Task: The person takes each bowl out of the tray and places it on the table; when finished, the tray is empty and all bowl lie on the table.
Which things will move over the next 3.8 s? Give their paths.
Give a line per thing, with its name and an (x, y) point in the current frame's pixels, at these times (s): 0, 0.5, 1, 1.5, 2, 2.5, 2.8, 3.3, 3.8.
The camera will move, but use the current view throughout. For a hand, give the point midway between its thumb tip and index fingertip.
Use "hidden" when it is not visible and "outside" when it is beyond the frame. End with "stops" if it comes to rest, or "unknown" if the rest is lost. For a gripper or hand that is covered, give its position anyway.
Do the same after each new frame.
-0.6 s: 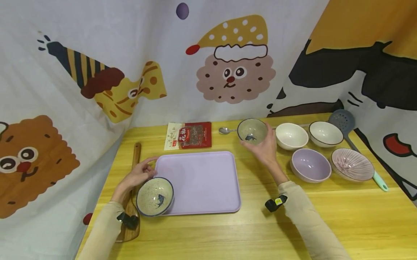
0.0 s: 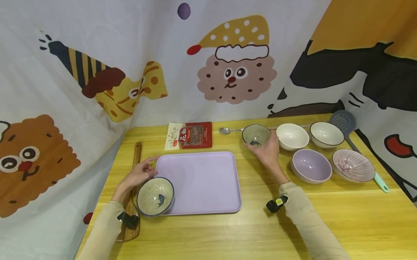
beige bowl with dark blue rim and fish design: (156, 196) (156, 196) (156, 196) (156, 196) (156, 196) (156, 196) (155, 197) (155, 196) (167, 185)
right hand: (260, 136) (260, 136) (241, 134) (211, 144) (180, 167) (160, 187) (157, 195) (156, 196) (171, 185)

